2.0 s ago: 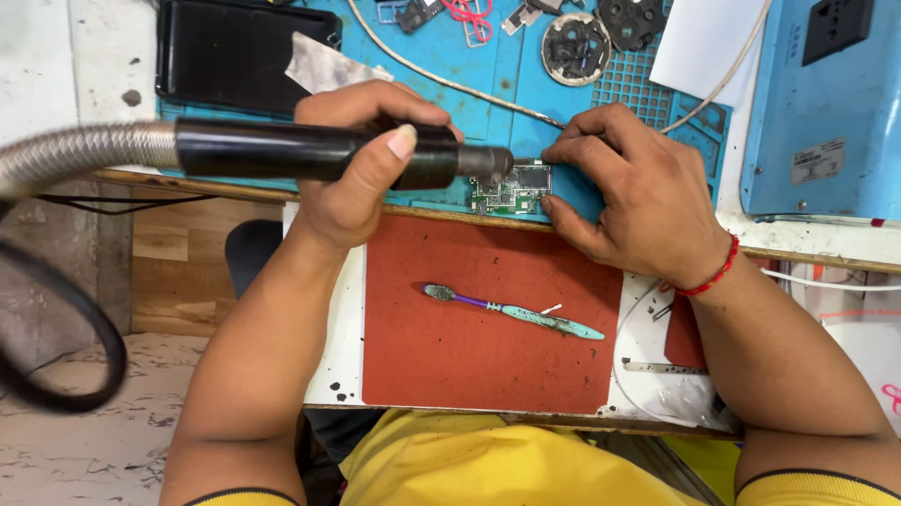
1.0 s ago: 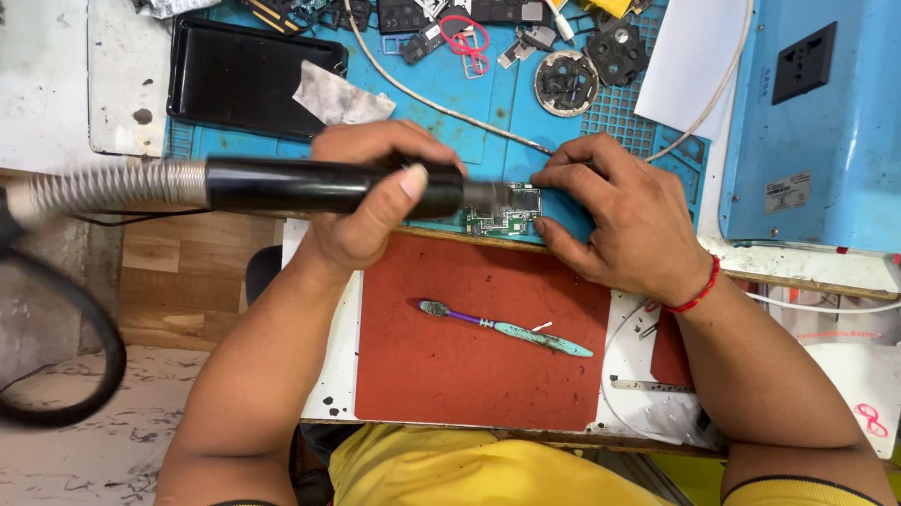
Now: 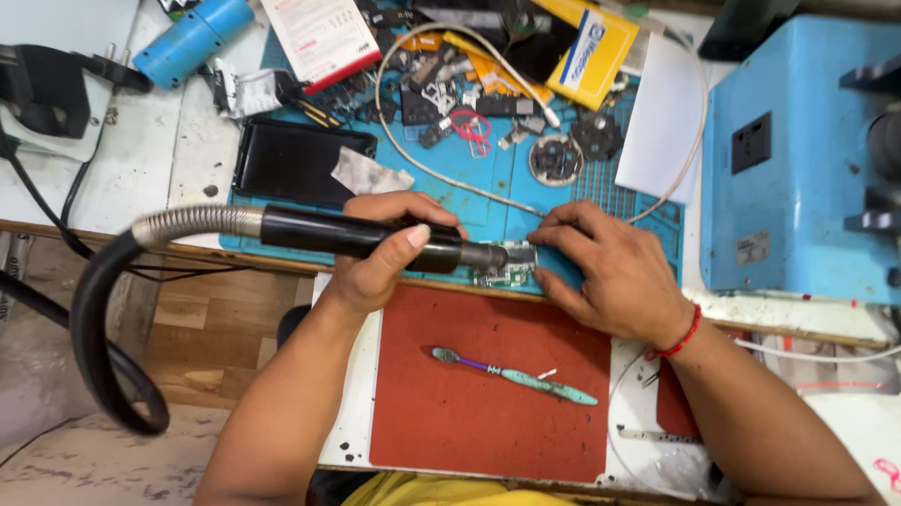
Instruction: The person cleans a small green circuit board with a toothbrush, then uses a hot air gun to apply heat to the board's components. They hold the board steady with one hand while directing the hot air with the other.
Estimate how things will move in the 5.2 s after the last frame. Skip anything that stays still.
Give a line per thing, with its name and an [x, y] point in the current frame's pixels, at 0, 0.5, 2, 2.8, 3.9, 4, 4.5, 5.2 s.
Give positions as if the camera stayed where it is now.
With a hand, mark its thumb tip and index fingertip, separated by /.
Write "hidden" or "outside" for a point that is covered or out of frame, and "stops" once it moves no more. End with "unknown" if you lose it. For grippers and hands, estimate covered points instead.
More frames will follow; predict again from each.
black hot air gun with hose: [373, 240] [371, 248] [366, 247] [366, 248] [356, 237] [351, 241] [346, 237] [341, 236]
left hand: [421, 231]/[446, 220] [422, 238]/[445, 222] [419, 240]/[443, 225] [414, 242]/[440, 227] [408, 231]/[436, 215] stops

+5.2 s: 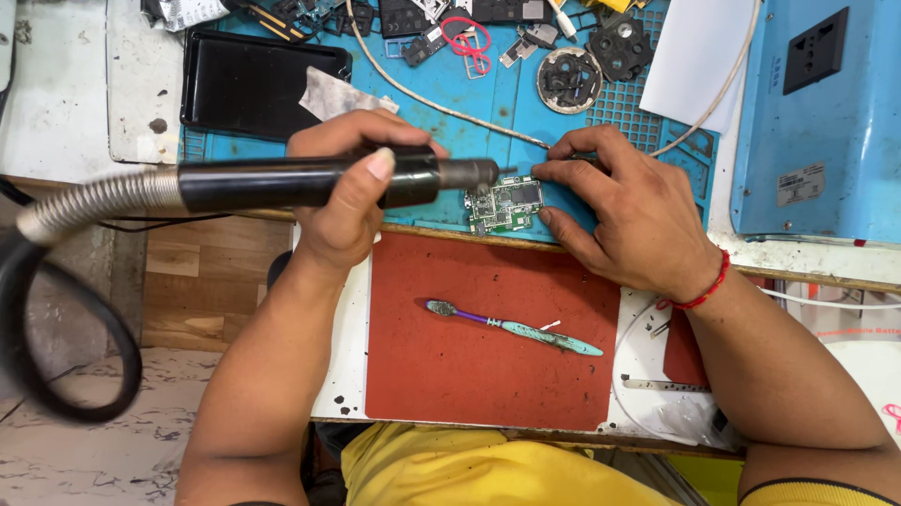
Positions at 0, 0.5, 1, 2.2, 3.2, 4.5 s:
black hot air gun with hose: [324, 181] [337, 188] [345, 194] [333, 193] [338, 190] [344, 204]
left hand: [395, 176]/[429, 156] [404, 185]/[437, 167] [406, 183]/[435, 164] [396, 193]/[435, 182] [407, 179]/[437, 163] [412, 190]/[442, 172]

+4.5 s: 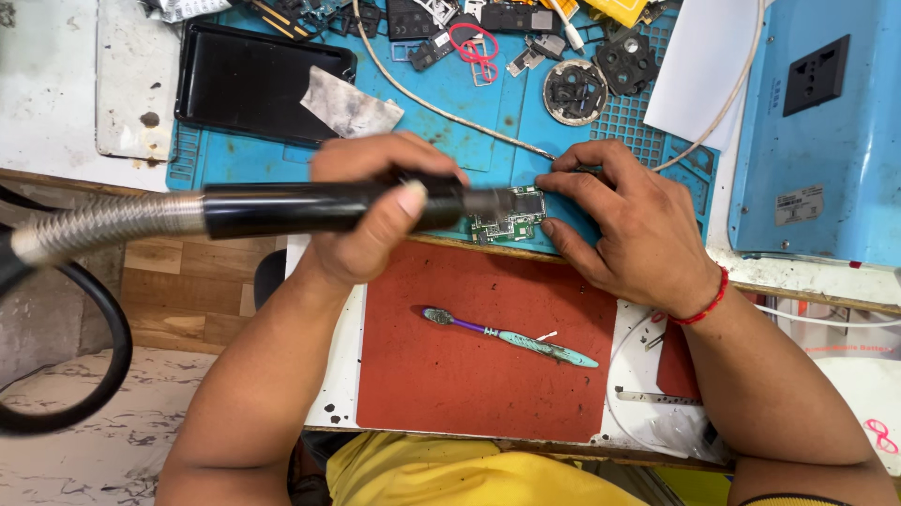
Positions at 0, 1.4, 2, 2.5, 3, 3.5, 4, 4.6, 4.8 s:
black hot air gun with hose: [346, 205] [333, 192] [356, 210] [335, 198] [317, 182] [328, 188] [345, 194] [345, 195] [334, 189]
left hand: [416, 194]/[445, 177] [412, 189]/[438, 165] [417, 197]/[442, 174] [409, 184]/[436, 164] [394, 177]/[426, 159] [408, 190]/[437, 170] [412, 186]/[441, 164] [417, 194]/[443, 169] [411, 187]/[438, 164]

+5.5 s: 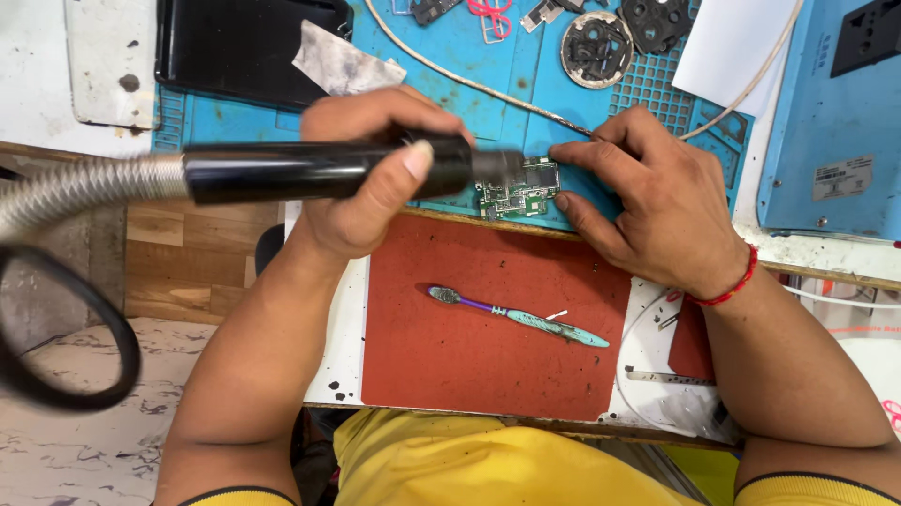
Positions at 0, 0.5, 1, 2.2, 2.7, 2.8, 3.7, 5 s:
black hot air gun with hose: [339, 170] [364, 189] [351, 190] [332, 177] [335, 168] [348, 186] [349, 186] [355, 185]
left hand: [431, 172]/[456, 143] [440, 182]/[463, 150] [429, 187]/[460, 153] [409, 171]/[443, 139] [411, 157]/[445, 129] [417, 168]/[452, 136] [429, 174]/[455, 142] [431, 175]/[454, 138]
right hand: [563, 201]/[561, 157] [564, 200]/[561, 157] [564, 198]/[560, 155] [595, 162]/[615, 154] [561, 204]/[584, 137] [555, 209]/[567, 137] [563, 197]/[556, 152] [560, 194]/[559, 149]

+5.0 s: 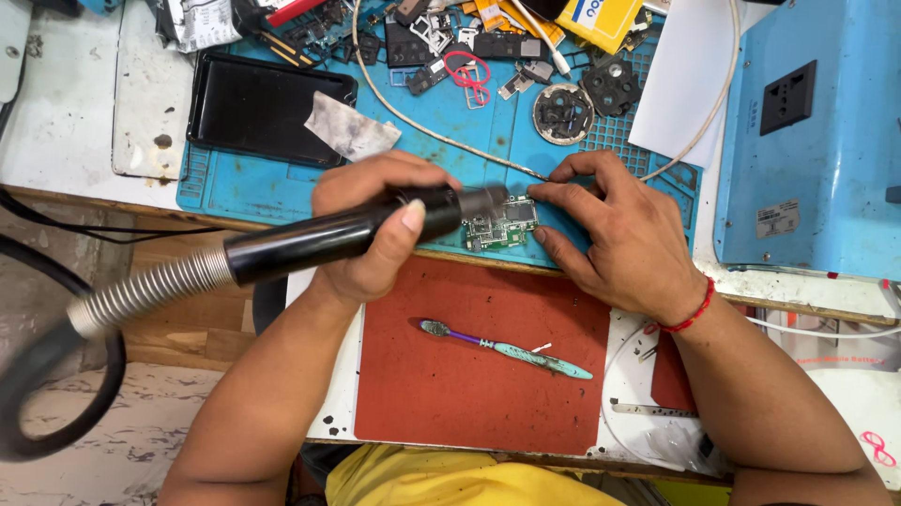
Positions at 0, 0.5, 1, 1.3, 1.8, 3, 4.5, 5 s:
left hand: [422, 220]/[443, 189] [418, 222]/[442, 191] [402, 210]/[429, 181] [405, 212]/[432, 187] [411, 219]/[434, 188] [411, 210]/[438, 183] [425, 227]/[444, 194] [423, 223]/[440, 190]

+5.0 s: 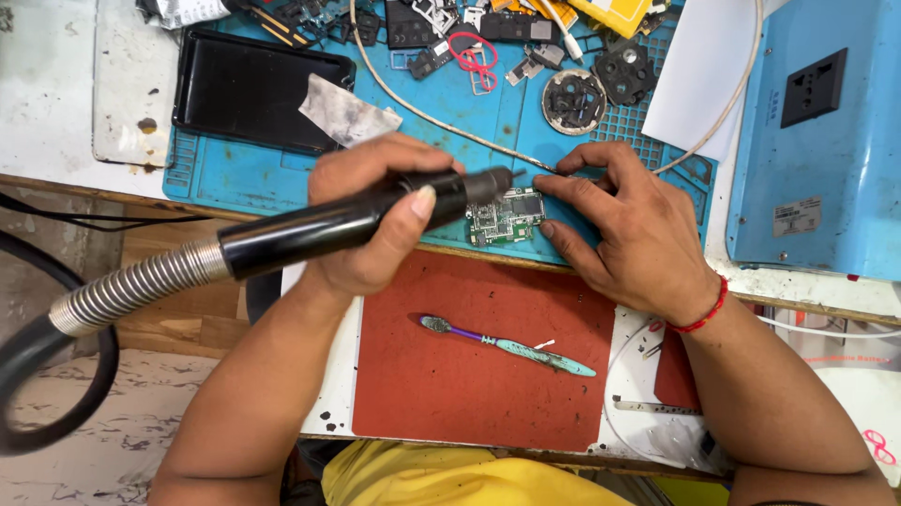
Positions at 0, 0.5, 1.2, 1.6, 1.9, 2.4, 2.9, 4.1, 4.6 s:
left hand: [431, 212]/[449, 177] [431, 212]/[448, 184] [429, 211]/[448, 181] [427, 213]/[448, 183] [424, 216]/[449, 188] [424, 214]/[448, 189] [428, 207]/[452, 180] [428, 206]/[448, 177] [413, 205]/[436, 174]

